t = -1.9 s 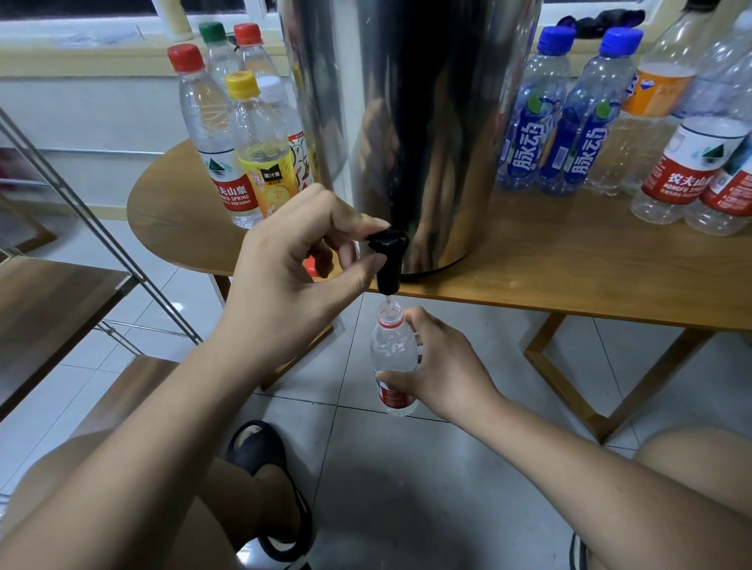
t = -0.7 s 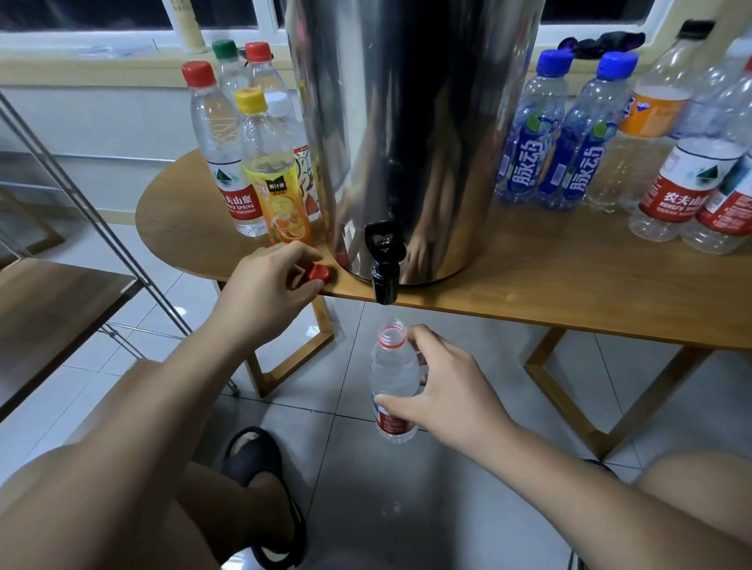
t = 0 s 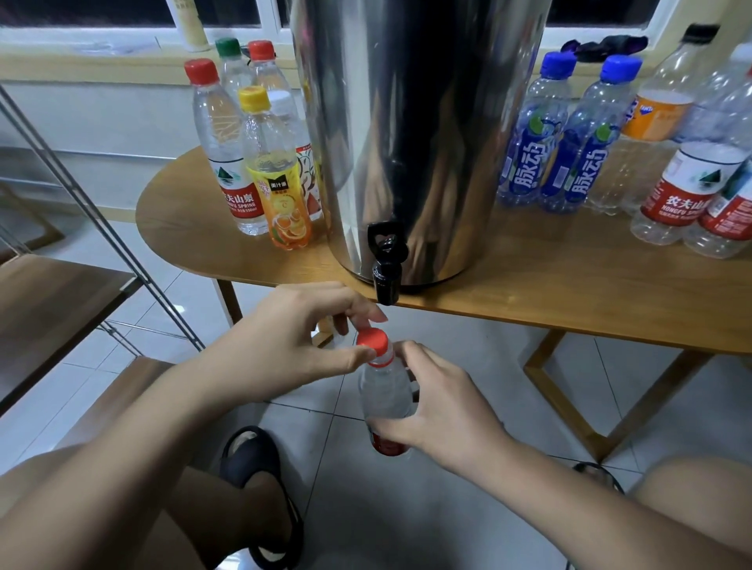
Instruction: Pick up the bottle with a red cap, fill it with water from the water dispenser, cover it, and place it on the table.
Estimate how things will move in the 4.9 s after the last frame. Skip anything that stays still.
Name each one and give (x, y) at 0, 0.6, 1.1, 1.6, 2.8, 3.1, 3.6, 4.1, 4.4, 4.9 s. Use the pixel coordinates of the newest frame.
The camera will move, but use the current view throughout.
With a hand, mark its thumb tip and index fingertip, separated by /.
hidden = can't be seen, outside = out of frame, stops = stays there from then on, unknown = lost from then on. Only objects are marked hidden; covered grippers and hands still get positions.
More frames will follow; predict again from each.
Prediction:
small clear bottle with red label: (385, 397) (388, 396) (389, 396) (385, 398) (421, 365) (411, 366) (330, 283) (288, 189) (287, 177) (295, 160)
red bottle cap: (372, 342) (377, 352) (377, 351) (371, 346) (445, 303) (439, 305) (322, 193) (267, 98) (266, 85) (277, 73)
left hand: (369, 351)/(378, 325) (376, 366)/(398, 345) (385, 374)/(393, 342) (396, 366)/(377, 346) (405, 407)/(405, 348) (404, 406)/(403, 354) (334, 321)/(331, 258) (305, 214)/(278, 192) (307, 205)/(262, 185) (302, 212)/(272, 209)
right hand: (369, 416)/(383, 360) (368, 417)/(380, 358) (371, 417)/(379, 358) (363, 420)/(375, 357) (404, 386)/(425, 328) (396, 391)/(415, 320) (401, 378)/(415, 313) (409, 369)/(413, 331) (411, 377)/(412, 343) (424, 360)/(426, 332)

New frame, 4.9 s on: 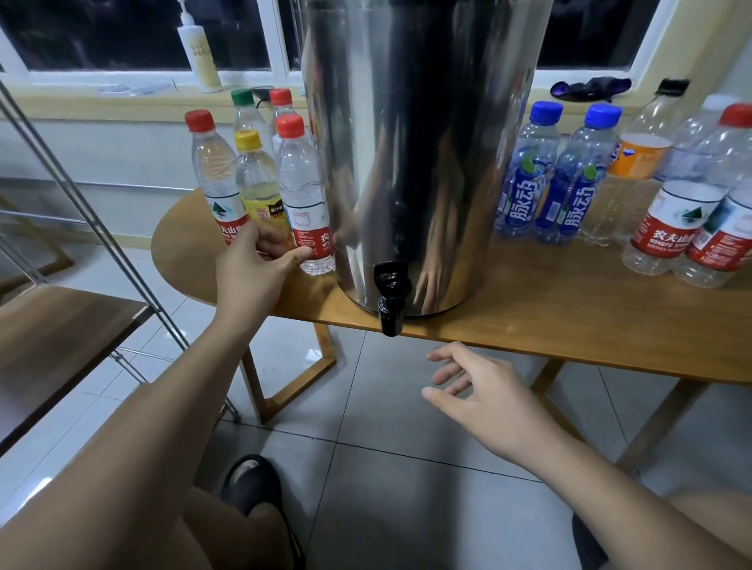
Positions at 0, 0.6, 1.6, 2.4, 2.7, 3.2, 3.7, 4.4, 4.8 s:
tall clear bottle with red label: (680, 205) (680, 205) (691, 197) (662, 201) (642, 211) (562, 284) (434, 395) (451, 454) (441, 421)
red bottle cap: (737, 115) (737, 115) (743, 115) (709, 114) (699, 120) (623, 171) (406, 327) (415, 386) (393, 372)
left hand: (310, 247)/(282, 244) (351, 328)/(335, 318) (423, 400)/(421, 380) (436, 407)/(433, 382) (440, 406)/(441, 380) (445, 387)/(446, 359) (404, 341)/(398, 301) (411, 401)/(422, 373) (420, 376)/(384, 375)
right hand: (427, 388)/(428, 361) (500, 321)/(503, 311) (625, 256)/(679, 246) (612, 231)/(663, 227) (590, 249)/(635, 239) (510, 357)/(538, 315) (440, 461)/(447, 396) (425, 454)/(426, 382) (417, 438)/(419, 377)

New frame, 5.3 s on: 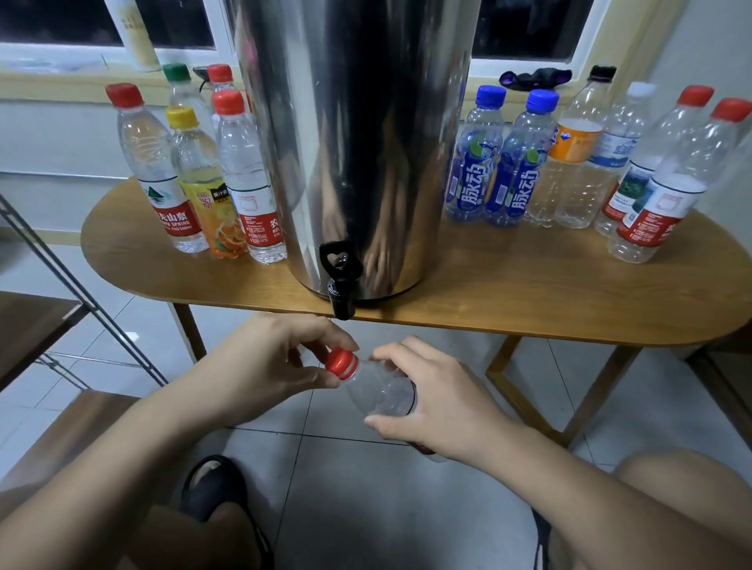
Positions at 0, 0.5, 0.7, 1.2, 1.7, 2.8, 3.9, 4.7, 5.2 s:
tall clear bottle with red label: (388, 397) (386, 396) (385, 395) (376, 390) (366, 384) (357, 395) stops
red bottle cap: (341, 363) (281, 292) (279, 289) (278, 292) stops
left hand: (341, 381)/(353, 352) (296, 306)/(288, 291) (288, 300)/(283, 277) (304, 283)/(289, 255) (333, 276)/(328, 251) (323, 277)/(316, 271) (327, 279)/(318, 274) stops
right hand: (367, 419)/(370, 359) (364, 410)/(374, 354) (362, 404)/(375, 350) (356, 397)/(373, 345) (346, 392)/(367, 346) (340, 400)/(361, 353) stops

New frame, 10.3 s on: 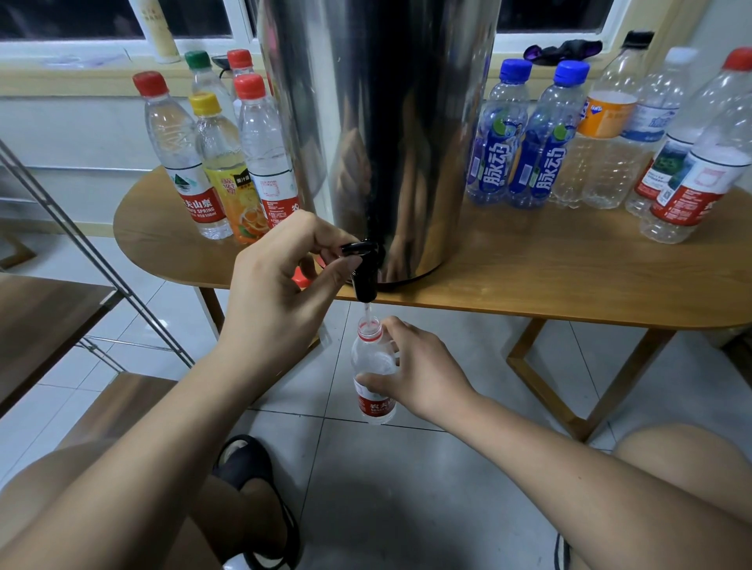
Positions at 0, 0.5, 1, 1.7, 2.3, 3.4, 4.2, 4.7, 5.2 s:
left hand: (351, 260)/(348, 254) (351, 259)/(344, 256) (350, 261)/(343, 256) (353, 267)/(345, 253) (358, 278)/(347, 251) stops

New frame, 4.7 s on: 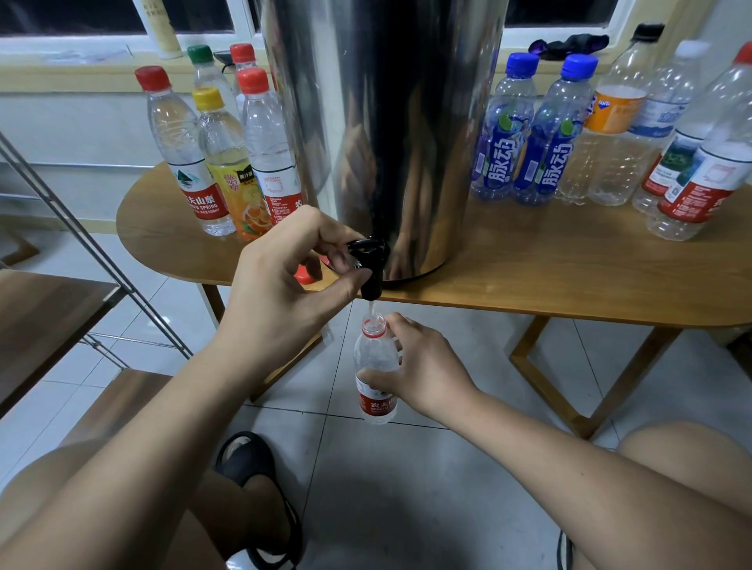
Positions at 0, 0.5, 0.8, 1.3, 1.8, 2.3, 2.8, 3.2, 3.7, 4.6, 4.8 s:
tall clear bottle with red label: (376, 369) (376, 370) (376, 369) (375, 370) (375, 370) (375, 369) (375, 369) (377, 368) (384, 373) (402, 386) (403, 388)
red bottle cap: (304, 274) (304, 274) (304, 274) (304, 274) (304, 274) (304, 274) (304, 274) (304, 273) (304, 272) (404, 332) (405, 335)
left hand: (361, 274)/(351, 249) (361, 274)/(350, 251) (361, 275)/(351, 250) (361, 273)/(349, 250) (362, 273)/(350, 250) (360, 274)/(351, 251) (359, 275)/(355, 231) (317, 257)/(313, 237) (314, 281)/(312, 261) (412, 348)/(403, 325) (416, 351)/(409, 331)
right hand: (359, 369)/(378, 328) (358, 369)/(376, 324) (358, 369)/(375, 326) (358, 369)/(374, 329) (358, 370)/(374, 328) (358, 369)/(374, 324) (359, 369)/(374, 328) (359, 373)/(377, 334) (368, 374)/(384, 335) (388, 393)/(398, 345) (388, 395)/(399, 348)

